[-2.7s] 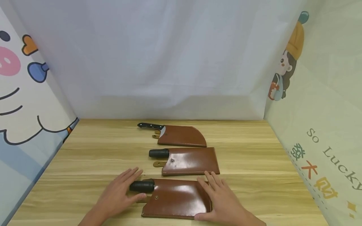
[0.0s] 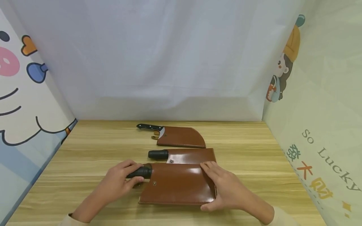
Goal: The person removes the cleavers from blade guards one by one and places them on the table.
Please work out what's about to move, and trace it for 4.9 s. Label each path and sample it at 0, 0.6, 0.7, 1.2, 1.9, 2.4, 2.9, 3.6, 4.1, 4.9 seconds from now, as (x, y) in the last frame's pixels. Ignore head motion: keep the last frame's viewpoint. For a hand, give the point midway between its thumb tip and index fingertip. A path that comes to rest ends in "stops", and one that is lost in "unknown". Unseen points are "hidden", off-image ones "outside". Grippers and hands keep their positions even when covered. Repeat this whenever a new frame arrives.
large black cleaver: (145, 171) (147, 177) (147, 178) (144, 179) (136, 179) (135, 181) (134, 187) (130, 193) (130, 199) (131, 201)
large brown leather blade guard: (179, 184) (186, 183) (187, 183) (190, 182) (191, 182) (196, 184) (202, 188) (212, 191) (218, 197) (217, 203)
left hand: (144, 170) (136, 168) (135, 167) (129, 167) (118, 167) (117, 168) (115, 174) (108, 179) (109, 186) (111, 189)
right hand: (198, 180) (204, 179) (204, 179) (206, 179) (207, 179) (211, 180) (217, 184) (226, 187) (231, 191) (231, 198)

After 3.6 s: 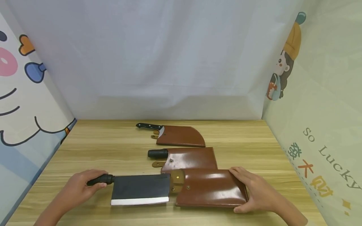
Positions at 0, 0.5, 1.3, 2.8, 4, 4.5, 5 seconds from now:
large black cleaver: (132, 188) (132, 194) (133, 196) (132, 201) stops
large brown leather blade guard: (212, 188) (218, 194) (216, 200) (214, 203) stops
left hand: (111, 175) (112, 181) (114, 184) (134, 158) (158, 152) stops
right hand: (226, 183) (231, 188) (230, 195) (216, 170) (201, 158) stops

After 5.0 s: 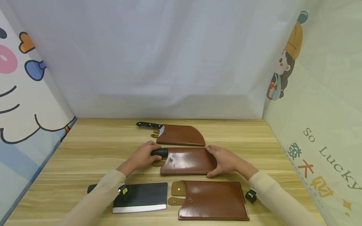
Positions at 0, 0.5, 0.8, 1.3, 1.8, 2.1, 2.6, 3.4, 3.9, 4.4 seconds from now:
medium black cleaver: (161, 153) (161, 150) (159, 149) (157, 148) (155, 149) (155, 148) (156, 152) (160, 155) (160, 156) (157, 157)
medium brown leather blade guard: (189, 161) (190, 159) (189, 158) (188, 157) (187, 158) (187, 158) (191, 160) (193, 160) (196, 160) (197, 160)
left hand: (161, 150) (161, 148) (160, 148) (158, 147) (156, 148) (156, 147) (154, 149) (149, 149) (146, 149) (141, 149)
right hand: (202, 157) (204, 154) (204, 154) (203, 153) (202, 154) (202, 154) (205, 156) (207, 156) (210, 157) (212, 157)

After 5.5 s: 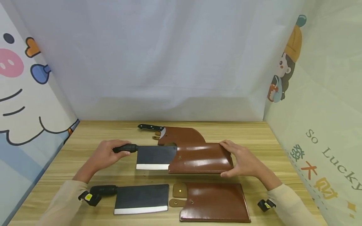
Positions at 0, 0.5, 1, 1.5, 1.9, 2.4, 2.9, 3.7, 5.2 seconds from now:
medium black cleaver: (150, 156) (147, 155) (140, 155) (137, 159) (135, 163) (136, 166) stops
medium brown leather blade guard: (202, 158) (206, 157) (209, 157) (211, 160) (211, 163) (211, 164) stops
left hand: (132, 146) (127, 145) (119, 145) (115, 150) (116, 153) (116, 155) (118, 158) (121, 153) (144, 125)
right hand: (216, 155) (220, 155) (223, 155) (224, 156) (224, 158) (224, 159) (224, 160) (223, 154) (194, 137)

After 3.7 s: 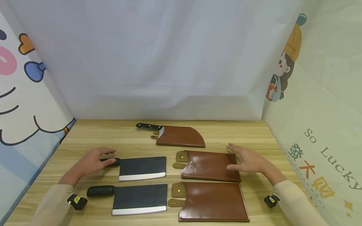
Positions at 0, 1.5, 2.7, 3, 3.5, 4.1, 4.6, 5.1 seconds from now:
silver cleaver with riveted handle: (156, 127) (156, 127) (158, 126) (159, 126) (159, 128) (159, 131) (161, 131) (162, 132)
left hand: (118, 152) (142, 125) (147, 124) (146, 124) (146, 127) (147, 130) (148, 130) (145, 129)
right hand: (222, 153) (193, 136) (192, 135) (194, 134) (196, 136) (196, 138) (198, 138) (199, 138)

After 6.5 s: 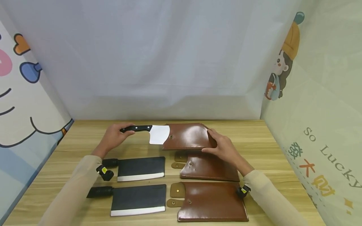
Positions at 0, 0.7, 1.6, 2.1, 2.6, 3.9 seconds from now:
silver cleaver with riveted handle: (157, 133) (153, 133) (147, 133) (144, 133) (139, 137) (135, 138)
curved brown leather blade guard: (189, 137) (191, 136) (195, 136) (201, 135) (205, 135) (205, 136)
left hand: (136, 128) (130, 128) (122, 128) (117, 128) (112, 132) (111, 132)
right hand: (201, 138) (202, 137) (207, 138) (213, 137) stops

